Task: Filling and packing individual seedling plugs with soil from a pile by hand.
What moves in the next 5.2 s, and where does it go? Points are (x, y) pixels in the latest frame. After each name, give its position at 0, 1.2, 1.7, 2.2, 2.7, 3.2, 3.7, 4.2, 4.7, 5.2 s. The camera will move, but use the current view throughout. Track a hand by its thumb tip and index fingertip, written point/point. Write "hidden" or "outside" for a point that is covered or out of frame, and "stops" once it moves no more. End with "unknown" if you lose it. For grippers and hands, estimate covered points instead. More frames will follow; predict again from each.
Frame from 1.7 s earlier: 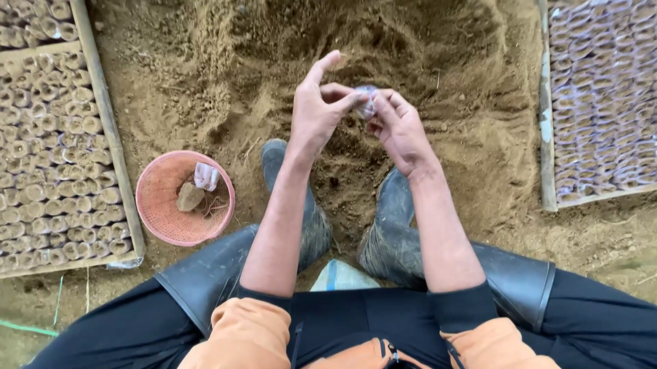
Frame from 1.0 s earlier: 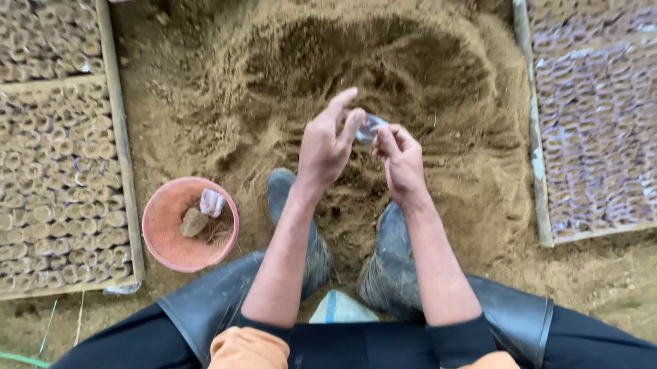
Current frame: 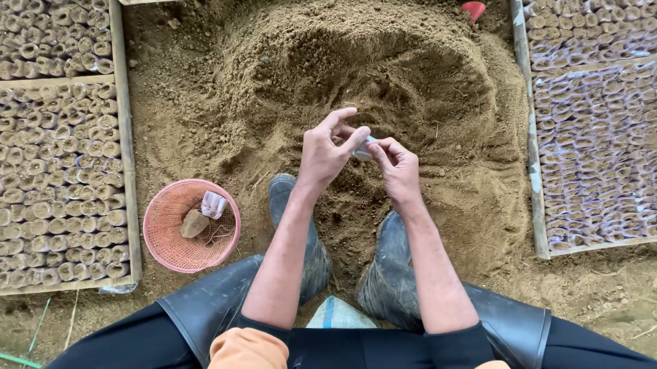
small clear plastic seedling bag: (364, 149) (331, 133) hidden hidden hidden hidden hidden (362, 170) hidden hidden
left hand: (367, 132)/(357, 112) (323, 124)/(320, 109) (340, 143)/(355, 141) (356, 187)/(356, 181) (358, 181)/(357, 172) (361, 184)/(360, 179) (358, 179)/(363, 172) (363, 183)/(358, 181) (357, 180)/(362, 175) (363, 184)/(360, 180)
right hand: (365, 145)/(363, 146) (350, 185)/(376, 139) (372, 169)/(370, 151) (365, 180)/(353, 161) (371, 175)/(348, 149) (383, 176)/(374, 162) (373, 183)/(352, 152) (374, 183)/(373, 165) (373, 189)/(352, 154) (376, 183)/(375, 161)

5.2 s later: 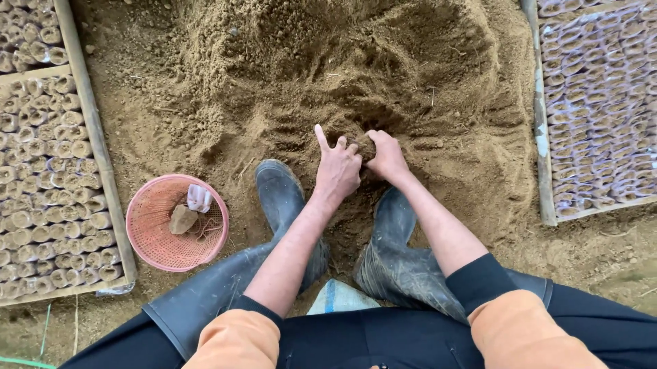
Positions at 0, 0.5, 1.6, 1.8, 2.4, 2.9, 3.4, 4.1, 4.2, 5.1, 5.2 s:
small clear plastic seedling bag: hidden hidden hidden hidden (351, 147) (352, 143) (352, 144) (354, 146) (354, 144) (375, 136) (374, 131)
left hand: (355, 165)/(351, 160) (347, 162)/(353, 143) (345, 158)/(350, 158) (347, 159)/(350, 158) (346, 163)/(350, 159) (349, 161)/(351, 158) (355, 160)/(353, 152) (345, 155)/(345, 155) (342, 141)/(338, 144) (345, 120)/(377, 141) (345, 116)/(376, 141)
right hand: (369, 162)/(367, 138) (364, 173)/(338, 137) (366, 165)/(345, 127) (368, 156)/(344, 120) (370, 157)/(363, 130) (376, 150)/(360, 113) (367, 159)/(358, 132) (364, 147)/(348, 131) (365, 145)/(352, 126) (394, 108)/(393, 108) (381, 123)/(383, 118)

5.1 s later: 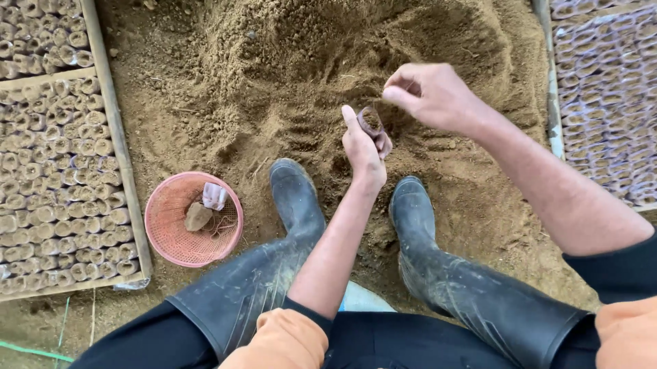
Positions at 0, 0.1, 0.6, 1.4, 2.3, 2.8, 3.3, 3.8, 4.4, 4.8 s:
small clear plastic seedling bag: (372, 124) (371, 119) (367, 120) (354, 128) (353, 137) (320, 134) (325, 136) (333, 135) (357, 135) (383, 144)
left hand: (341, 108)/(374, 128) (341, 103)/(373, 129) (339, 103)/(372, 125) (325, 114)/(359, 138) (332, 120)/(357, 138) (301, 117)/(324, 121) (305, 116)/(328, 130) (306, 122)/(338, 137) (367, 142)/(364, 131) (401, 168)/(402, 147)
right hand: (391, 95)/(391, 94) (378, 110)/(381, 105) (399, 91)/(398, 97) (416, 100)/(417, 92) (386, 105)/(388, 106) (380, 125)/(392, 148) (381, 135)/(374, 136) (348, 143)/(336, 130) (372, 134)/(367, 131) (398, 143)/(394, 141)

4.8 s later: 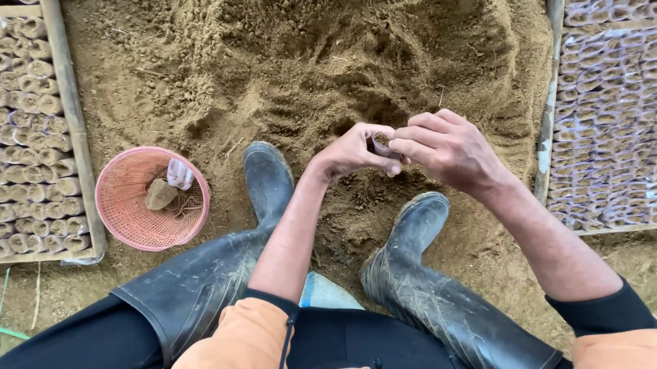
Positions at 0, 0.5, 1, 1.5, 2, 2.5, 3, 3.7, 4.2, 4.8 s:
small clear plastic seedling bag: (383, 144) (384, 137) (386, 135) (422, 107) (419, 108) (359, 128) (356, 132) (356, 134) (354, 131) (350, 129)
left hand: (397, 170)/(400, 148) (400, 150)/(397, 136) (403, 155)/(408, 123) (377, 109)/(381, 103) (383, 101)/(387, 92) (336, 108)/(368, 127) (334, 112)/(366, 129) (327, 112)/(358, 125) (336, 112)/(367, 126) (336, 112)/(368, 125)
right hand: (401, 144)/(397, 142) (412, 140)/(404, 129) (403, 136)/(399, 131) (435, 107)/(432, 104) (431, 110)/(427, 107) (361, 139)/(366, 133) (344, 151)/(356, 128) (350, 148)/(363, 130) (338, 152)/(355, 128) (337, 155)/(352, 130)

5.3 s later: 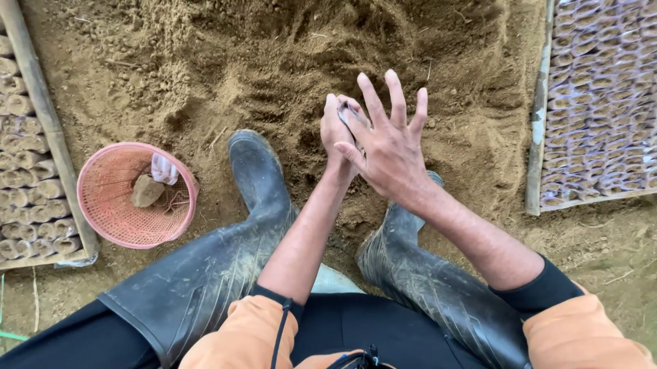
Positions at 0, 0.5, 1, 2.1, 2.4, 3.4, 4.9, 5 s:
right hand: (334, 144)/(350, 120) (346, 139)/(358, 125) (346, 137)/(360, 111) (345, 137)/(352, 98) (347, 134)/(351, 104) (351, 134)/(350, 112) (335, 142)/(347, 98) (333, 146)/(339, 98)

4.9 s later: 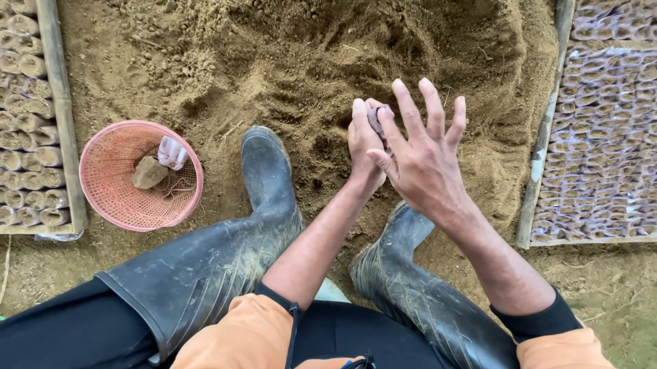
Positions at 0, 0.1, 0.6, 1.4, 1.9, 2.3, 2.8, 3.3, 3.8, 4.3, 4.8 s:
small clear plastic seedling bag: (379, 121) (374, 119) (363, 114) (335, 104) (333, 106) (345, 108) (353, 112) (359, 116) (336, 108) (329, 104) (347, 112)
left hand: (360, 101)/(385, 114) (358, 103)/(382, 117) (337, 91)/(370, 107) (315, 86)/(341, 94) (315, 89)/(339, 97) (322, 91)/(351, 99) (332, 94)/(355, 102) (338, 95)/(361, 106) (316, 87)/(341, 96) (311, 85)/(336, 100) (329, 93)/(354, 103)
right hand: (367, 146)/(382, 104) (365, 150)/(374, 102) (393, 125)/(396, 101) (416, 101)/(387, 106) (428, 96)/(396, 97) (412, 95)/(382, 83) (381, 113)/(364, 91) (380, 118)/(362, 109) (390, 128)/(388, 99) (394, 127)/(398, 103) (437, 91)/(400, 88)

